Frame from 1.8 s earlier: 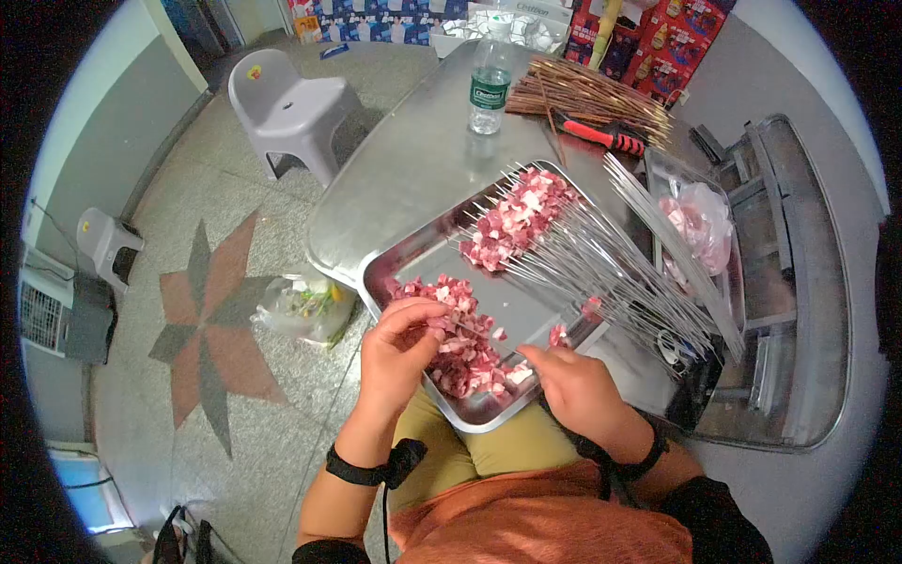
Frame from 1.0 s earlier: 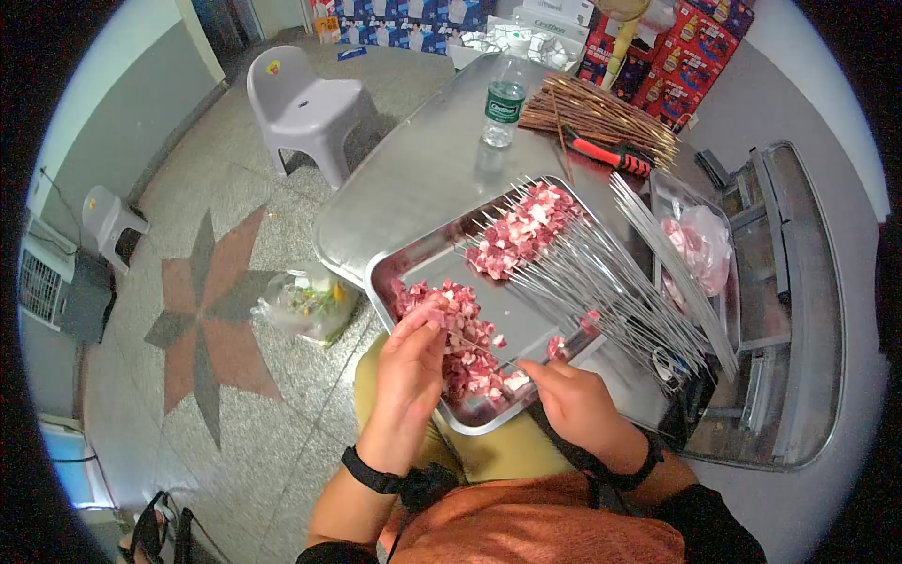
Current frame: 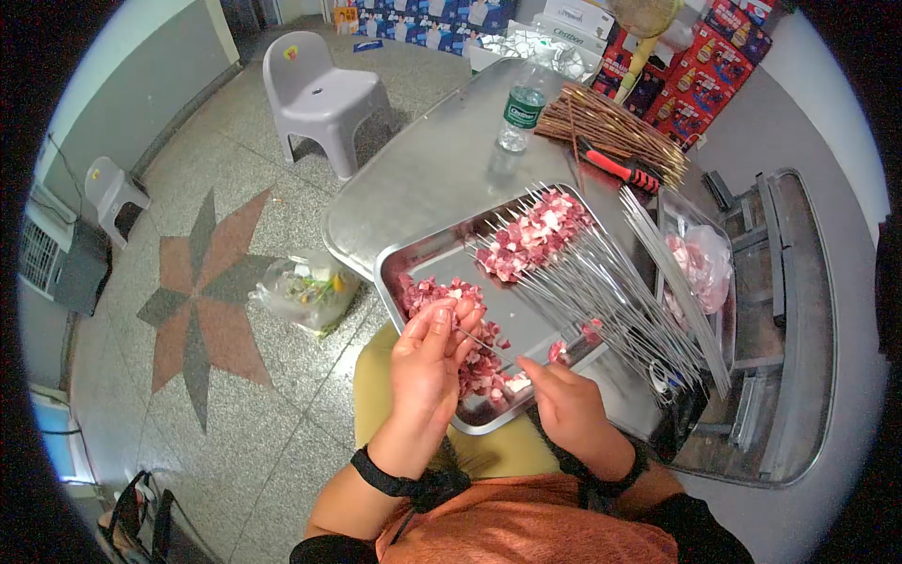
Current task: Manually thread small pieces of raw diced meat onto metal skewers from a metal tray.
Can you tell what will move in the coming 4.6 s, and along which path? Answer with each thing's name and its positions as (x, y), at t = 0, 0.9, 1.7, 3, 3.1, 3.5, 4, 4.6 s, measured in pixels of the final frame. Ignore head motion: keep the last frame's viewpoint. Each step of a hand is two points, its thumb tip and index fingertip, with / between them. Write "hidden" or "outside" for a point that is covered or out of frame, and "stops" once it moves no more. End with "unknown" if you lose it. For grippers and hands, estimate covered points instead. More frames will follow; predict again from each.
metal skewer: (505, 357) (505, 361) (497, 358) (561, 342) stops
lean red meat cube: (450, 321) (455, 321) (464, 322) (543, 331) stops
left hand: (442, 306)/(451, 298) (445, 303)/(465, 304) (437, 307)/(465, 298) (461, 308)/(469, 302) (459, 309)/(464, 300) (459, 322)/(468, 311) (463, 311)/(472, 305) (452, 282)/(450, 280)
right hand: (539, 388)/(521, 354) (536, 383)/(516, 357) (521, 384)/(510, 353) (579, 362)/(571, 342) stops

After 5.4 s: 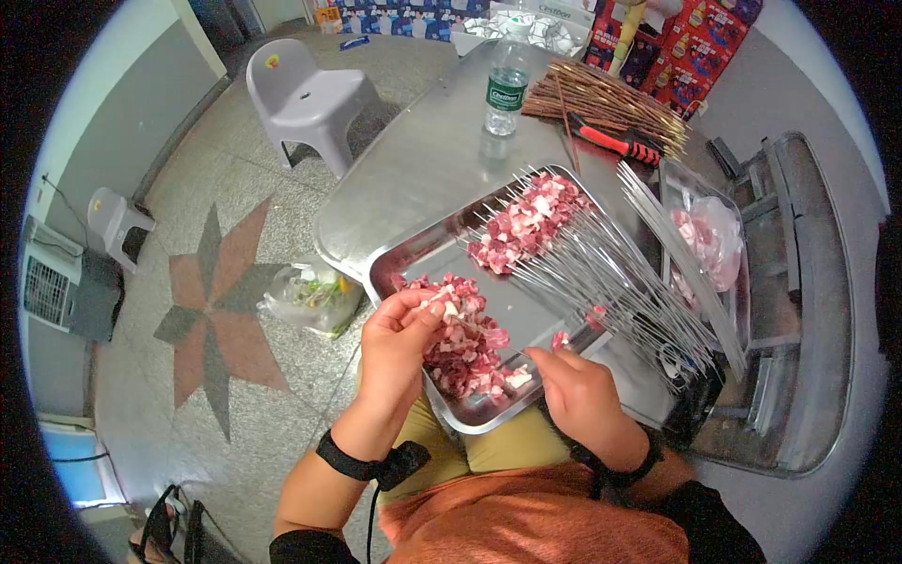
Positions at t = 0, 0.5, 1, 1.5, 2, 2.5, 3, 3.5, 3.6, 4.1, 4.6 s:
metal skewer: (517, 352) (521, 352) (512, 345) (514, 344) (494, 352) (498, 349) (505, 342) (529, 336) (528, 335) (523, 346) (529, 348)
lean red meat cube: (498, 338) (500, 339) (493, 331) (493, 330) (476, 334) (482, 331) (489, 325) (508, 320) (507, 322) (502, 331) (507, 333)
left hand: (437, 301)/(435, 293) (439, 307)/(437, 292) (452, 316)/(451, 298) (442, 293)/(463, 288) (415, 289)/(445, 297) (445, 295)/(469, 293) (440, 303)/(460, 283) (438, 305)/(443, 287) (433, 302)/(438, 287) (446, 314)/(445, 296) (449, 316)/(451, 309)
right hand: (545, 372)/(531, 349) (547, 377)/(533, 349) (541, 362)/(523, 340) (539, 364)/(526, 339) (514, 376)/(502, 349) (515, 368)/(506, 345) (529, 360)/(512, 345) (550, 352)/(530, 345) (553, 351)/(535, 339) (547, 366)/(531, 347) (547, 366)/(528, 361)

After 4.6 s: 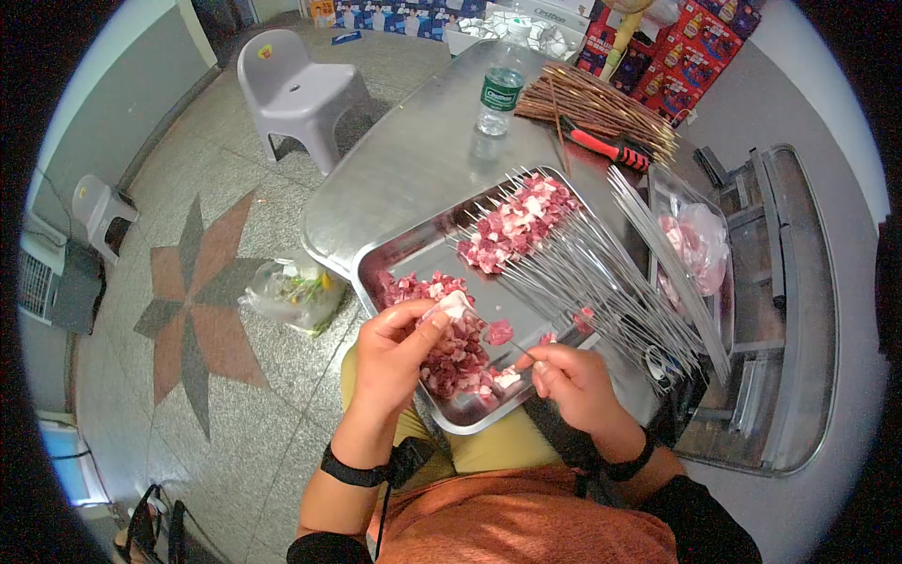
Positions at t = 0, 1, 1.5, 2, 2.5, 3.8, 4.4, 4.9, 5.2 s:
metal skewer: (521, 348) (545, 369) (557, 362) (554, 359) (552, 356) (526, 343) (529, 358) (525, 351) (505, 361)
lean red meat cube: (499, 333) (525, 359) (538, 353) (536, 350) (534, 345) (508, 330) (506, 349) (502, 344) (484, 349)
white fatty meat cube: (452, 306) (485, 344) hidden hidden hidden hidden hidden hidden hidden
small pink meat piece: hidden hidden hidden hidden (443, 301) (446, 302) (455, 335) (448, 320) (450, 325)
left hand: (443, 314)/(445, 308) (462, 350)/(465, 343) (454, 318)/(476, 282) (452, 316)/(454, 305) (442, 299)/(445, 288) (449, 302)/(456, 288) (454, 333)/(462, 320) (427, 315)/(429, 290) (437, 308)/(468, 306)
right hand: (540, 366)/(520, 361) (573, 387)/(558, 369) (582, 378)/(569, 365) (577, 372)/(566, 359) (574, 370)/(565, 357) (553, 361)/(543, 343) (566, 372)/(546, 356) (556, 379)/(541, 347) (533, 391)/(516, 354)

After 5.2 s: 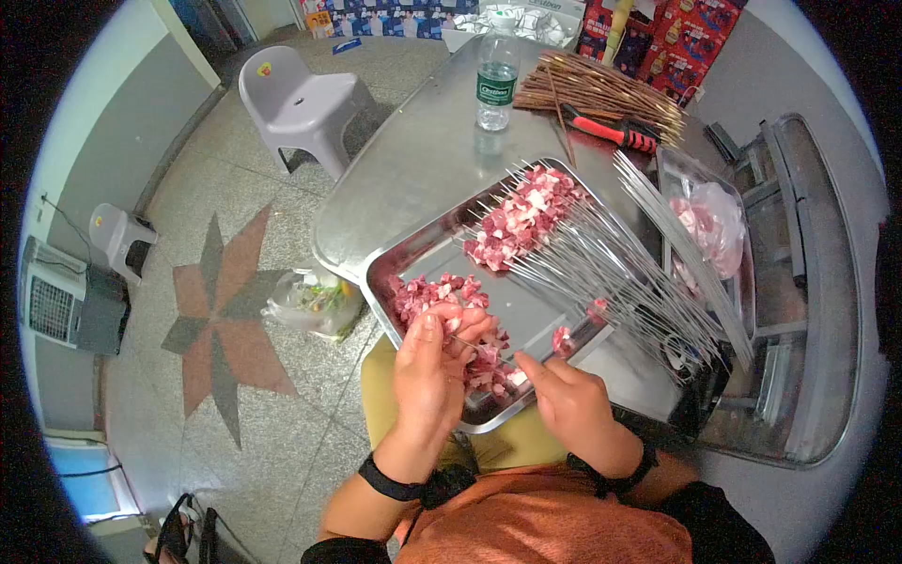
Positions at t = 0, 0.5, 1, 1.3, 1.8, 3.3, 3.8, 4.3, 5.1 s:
metal skewer: (512, 360) (500, 377) (501, 372) (499, 372) (497, 365) (576, 336) (569, 341) (567, 339) (544, 345)
lean red meat cube: (489, 348) (483, 363) (486, 356) (483, 358) (480, 352) (564, 326) (555, 331) (553, 331) (530, 339)
small pink meat piece: (450, 327) (455, 346) (456, 334) (457, 340) (461, 337) (545, 319) (541, 324) (538, 324) (513, 333)
left hand: (434, 311)/(467, 307) (424, 319)/(457, 337) (433, 314)/(470, 328) (430, 318)/(455, 323) (433, 318)/(460, 325) (451, 300)/(473, 269) (453, 300)/(465, 277) (457, 292)/(452, 288) (400, 299)/(405, 285)
right hand: (542, 389)/(522, 352) (516, 390)/(500, 377) (512, 387)/(493, 377) (514, 386)/(494, 378) (510, 378)/(494, 370) (580, 347)/(574, 333) (580, 350)/(574, 336) (576, 349)/(569, 338) (558, 357)/(548, 340)

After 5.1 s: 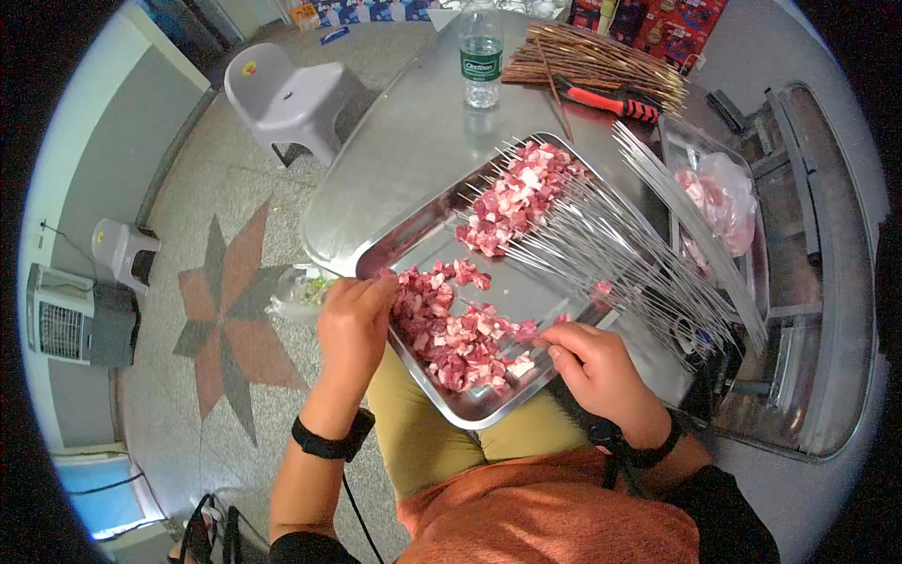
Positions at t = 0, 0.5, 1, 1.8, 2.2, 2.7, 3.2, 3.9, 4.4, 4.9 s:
metal skewer: (541, 338) (557, 331) (562, 323) (531, 330) (564, 323) (565, 322) (538, 335) (513, 338) (513, 340) (507, 348)
lean red meat cube: (526, 331) (543, 322) (551, 315) (517, 321) (549, 311) (552, 314) (525, 327) (500, 330) (498, 332) (493, 339)
small pink meat piece: (507, 326) (525, 315) (535, 307) (499, 315) (533, 303) (535, 305) (509, 321) (482, 319) (480, 322) (476, 330)
red and white marbled meat piece: hidden hidden hidden (422, 272) (435, 309) (439, 277) (427, 268) (422, 287) (430, 291) (435, 305)
left hand: (387, 295)/(390, 280) (425, 299)/(425, 288) (441, 266)/(441, 260) (409, 272)/(417, 254) (431, 312)/(435, 307) (438, 275)/(434, 267) (411, 258)/(424, 249) (408, 279)/(431, 276) (418, 286)/(434, 283) (418, 290)/(436, 286)
right hand: (557, 350)/(545, 332) (570, 342)/(561, 327) (578, 336)/(568, 322) (553, 341)/(532, 322) (578, 340)/(564, 319) (578, 340)/(567, 321) (556, 351)/(542, 331) (532, 358)/(518, 332) (530, 362)/(515, 336) (526, 371)/(508, 342)

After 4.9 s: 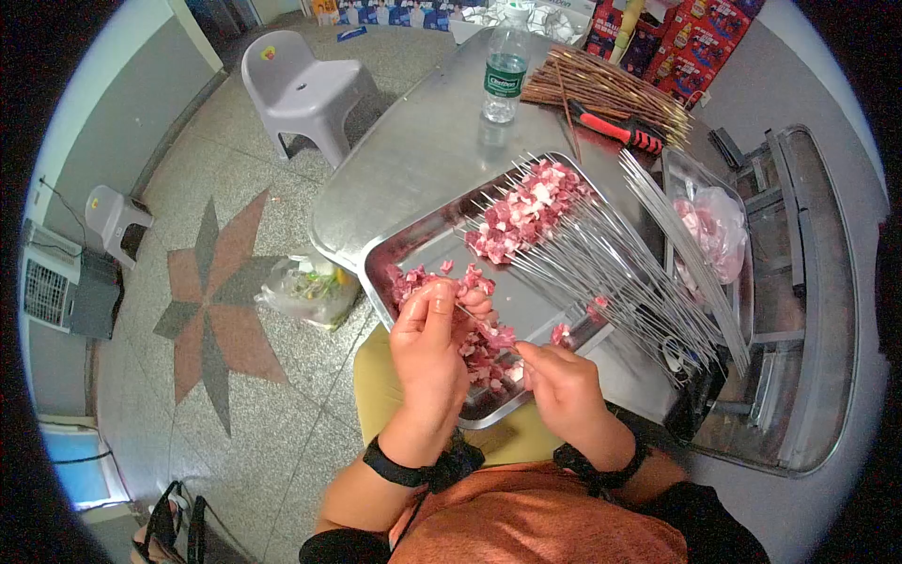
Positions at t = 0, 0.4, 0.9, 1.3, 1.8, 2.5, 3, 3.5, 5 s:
metal skewer: (514, 348) (516, 340) (535, 342) (518, 353) (502, 369) (523, 348) (514, 352) (520, 347) (534, 267)
lean red meat cube: (502, 338) (503, 331) (521, 335) (505, 346) (489, 360) (510, 337) (498, 339) (503, 333) (500, 254)
small pink meat piece: (486, 329) (489, 321) (501, 328) (487, 338) (474, 352) (497, 327) (485, 330) (494, 321) (488, 247)
red and white marbled meat piece: (454, 299) (464, 296) (449, 295) (447, 309) (451, 329) (480, 311) (468, 318) (480, 312) (476, 242)
left hand: (439, 283)/(456, 281) (463, 291)/(475, 291) (432, 298)/(436, 275) (428, 289)/(460, 290) (417, 306)/(450, 323) (472, 315)/(471, 284) (447, 300)/(466, 299) (500, 325)/(495, 298) (452, 310)/(447, 300)
right hand: (530, 371)/(516, 342) (532, 359)/(522, 332) (554, 360)/(538, 333) (538, 369)/(522, 345) (516, 387)/(504, 363) (539, 358)/(530, 335) (540, 363)/(529, 347) (546, 358)/(533, 342) (543, 265)/(539, 254)

